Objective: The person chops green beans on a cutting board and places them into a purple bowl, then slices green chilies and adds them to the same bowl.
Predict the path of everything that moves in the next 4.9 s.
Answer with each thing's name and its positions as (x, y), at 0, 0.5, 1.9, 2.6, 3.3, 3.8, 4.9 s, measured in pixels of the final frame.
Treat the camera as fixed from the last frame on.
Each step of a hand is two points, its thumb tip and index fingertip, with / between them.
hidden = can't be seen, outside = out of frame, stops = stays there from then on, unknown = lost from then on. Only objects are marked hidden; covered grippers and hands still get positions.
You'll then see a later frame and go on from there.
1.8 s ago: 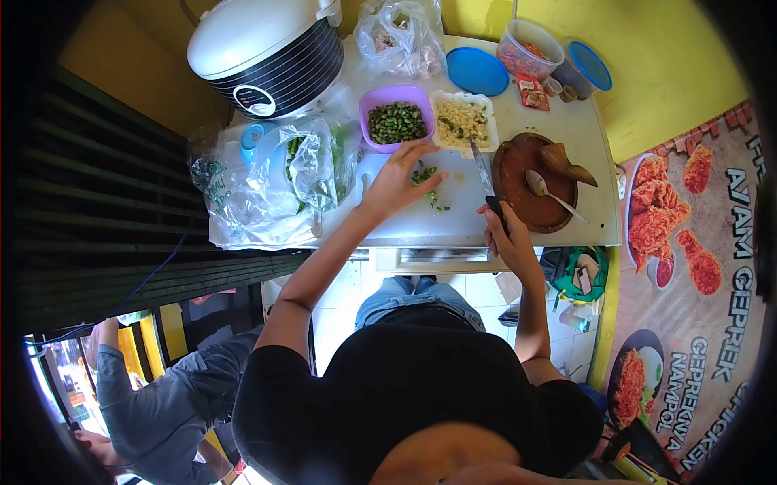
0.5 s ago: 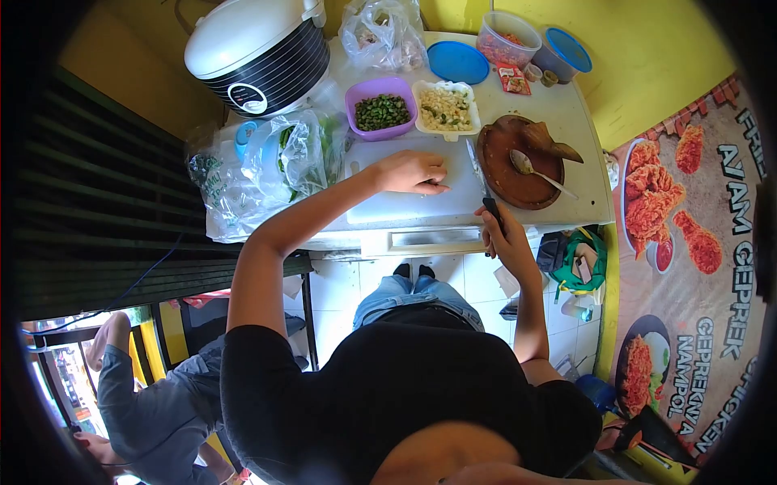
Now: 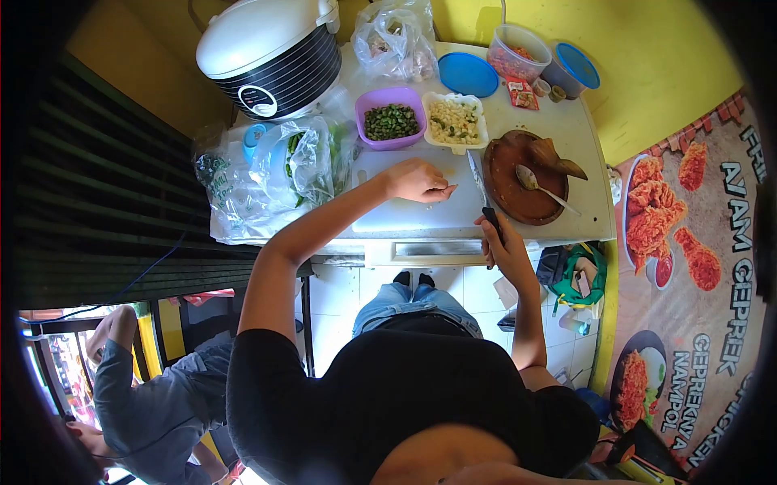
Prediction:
black-handled knife: (483, 198) (472, 182) hidden (484, 204) (463, 216) (447, 221) (428, 137)
handful of chopped green pieces: (431, 184) (389, 112) hidden hidden hidden hidden hidden
small pile of chopped green pieces: (414, 175) (414, 175) (423, 195) (427, 201) (427, 200) (431, 197) (393, 117)
left hand: (449, 193)/(430, 192) (412, 90)/(404, 111) (436, 203)/(436, 183) (443, 211)/(444, 191) (415, 213)/(413, 191) (432, 206)/(428, 190) (386, 116)/(381, 109)
right hand: (486, 223)/(477, 225) (476, 205)/(468, 210) unknown

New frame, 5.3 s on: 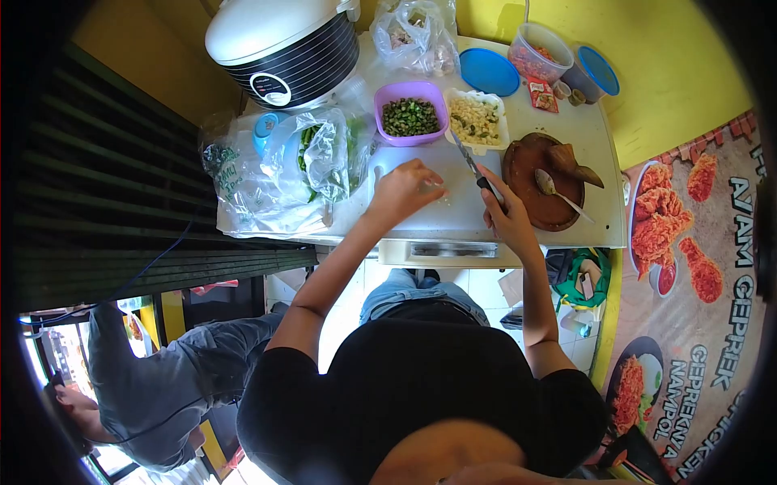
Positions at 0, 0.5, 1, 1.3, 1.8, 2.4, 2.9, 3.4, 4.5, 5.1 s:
black-handled knife: (475, 172) (477, 184) (448, 181) (429, 179) (430, 182) (426, 178) (423, 178) (431, 188) (472, 192) (473, 198)
bunch of green chilies: hidden hidden (303, 160) (303, 160) (303, 160) (313, 155) (305, 157) (315, 164) (394, 169) (395, 168)
green chili: hidden hidden hidden hidden hidden hidden hidden hidden (411, 188) (431, 194)
left hand: (443, 195)/(438, 184) (415, 112)/(414, 103) (360, 175)/(337, 154) (332, 170)/(328, 157) (346, 160)/(334, 137) (335, 168)/(339, 150) (336, 144)/(315, 160) (342, 152)/(327, 157) (406, 168)/(399, 158) (434, 201)/(428, 199)
right hand: (483, 193)/(478, 168) (483, 207)/(479, 184) (459, 204)/(454, 179) (441, 203)/(435, 176) (439, 206)/(435, 180) (437, 202)/(434, 175) (434, 201)/(428, 175) (443, 212)/(437, 186) (483, 215)/(476, 190) (482, 219)/(475, 195)

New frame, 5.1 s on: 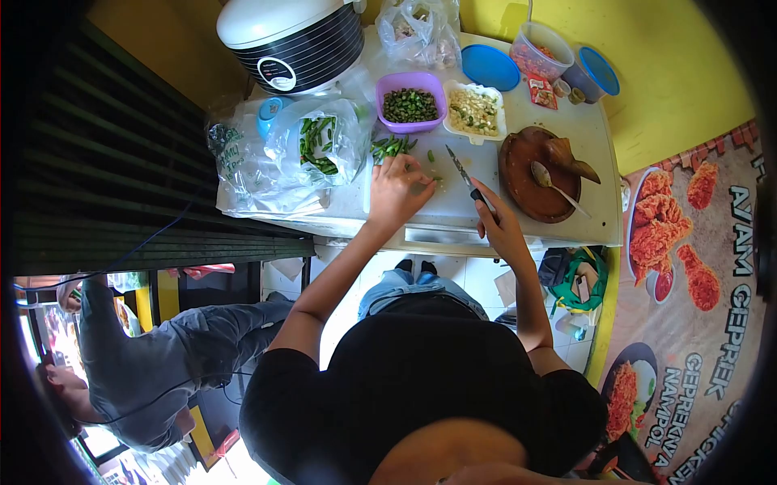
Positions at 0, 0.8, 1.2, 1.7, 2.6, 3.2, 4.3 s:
black-handled knife: (469, 184) (490, 189) (449, 186) (465, 210) (474, 189) (470, 201) (469, 200)
green chili: (427, 179) (402, 191) (406, 193) (405, 194) (443, 180) (451, 179) (454, 179)
left hand: (430, 187)/(424, 185) (403, 197)/(396, 195) (405, 199)/(398, 195) (403, 200)/(397, 195) (442, 185)/(433, 188) (453, 185)/(444, 183) (457, 186)/(449, 186)
right hand: (476, 205)/(471, 182) (489, 209)/(489, 185) (456, 202)/(452, 178) (476, 230)/(470, 207) (479, 211)/(477, 187) (473, 228)/(478, 196) (468, 220)/(477, 222)

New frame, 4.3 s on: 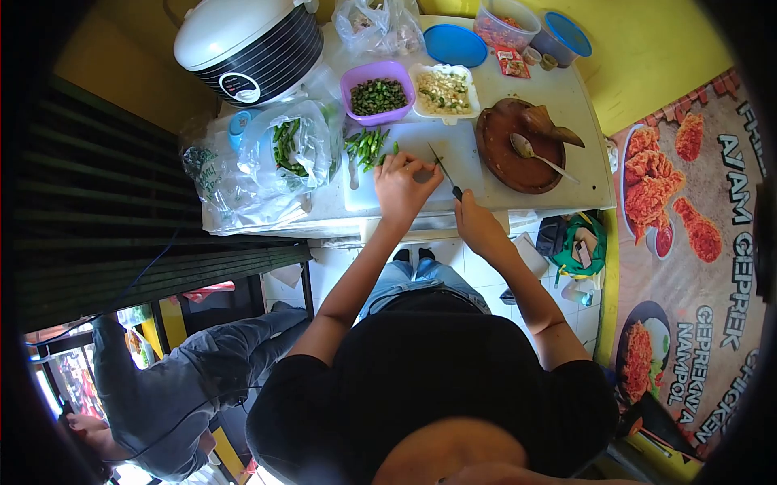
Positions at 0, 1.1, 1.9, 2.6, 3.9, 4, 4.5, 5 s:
black-handled knife: (450, 182) (449, 189) (450, 184) (452, 185) (435, 177) (437, 181) (443, 186) (433, 179)
green chili: hidden hidden hidden (395, 150) (408, 165) stops
left hand: (436, 170)/(428, 171) (420, 171)/(415, 165) (421, 166)/(417, 162) (399, 161)/(389, 148) (410, 172)/(405, 169) stops

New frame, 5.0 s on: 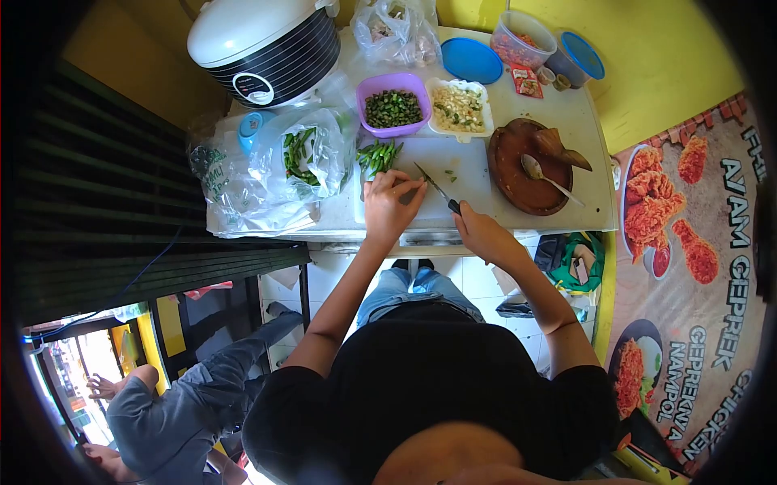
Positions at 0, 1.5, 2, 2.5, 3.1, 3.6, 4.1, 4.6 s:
green chili: hidden hidden hidden (391, 176) (423, 184) stops
left hand: (422, 188)/(418, 183) (419, 187)/(416, 183) (421, 186)/(414, 173) (391, 184)/(388, 177) (423, 192)/(418, 189) stops
right hand: (454, 215)/(463, 218) (450, 220)/(460, 221) (466, 223)/(469, 234) (462, 220)/(466, 232) (460, 228)/(464, 236) (458, 221)/(467, 222) (462, 229)/(469, 232) (458, 232)/(467, 231)

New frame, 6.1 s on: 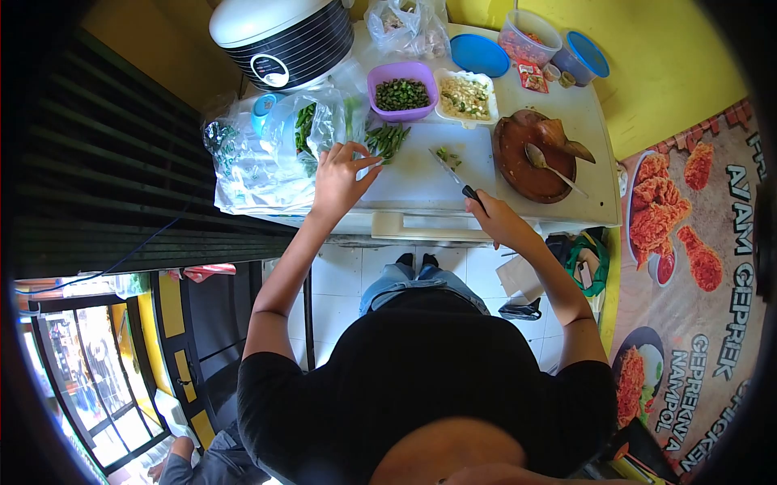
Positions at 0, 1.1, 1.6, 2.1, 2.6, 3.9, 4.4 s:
black-handled knife: (460, 182) (454, 196) (457, 196) (454, 193) (455, 194) (460, 179) (458, 190)
green chili: (381, 162) (428, 169) (427, 168) (426, 168) (422, 165) hidden hidden
left hand: (375, 167)/(377, 160) (426, 175)/(419, 173) (424, 174)/(419, 172) (424, 174)/(418, 169) (421, 170)/(414, 167) (395, 169)/(390, 159) (405, 177)/(398, 174)
right hand: (468, 201)/(473, 209) (459, 215)/(469, 213) (466, 214)/(475, 219) (463, 211)/(470, 211) (464, 212)/(469, 210) (469, 196)/(472, 208) (468, 206)/(471, 217)

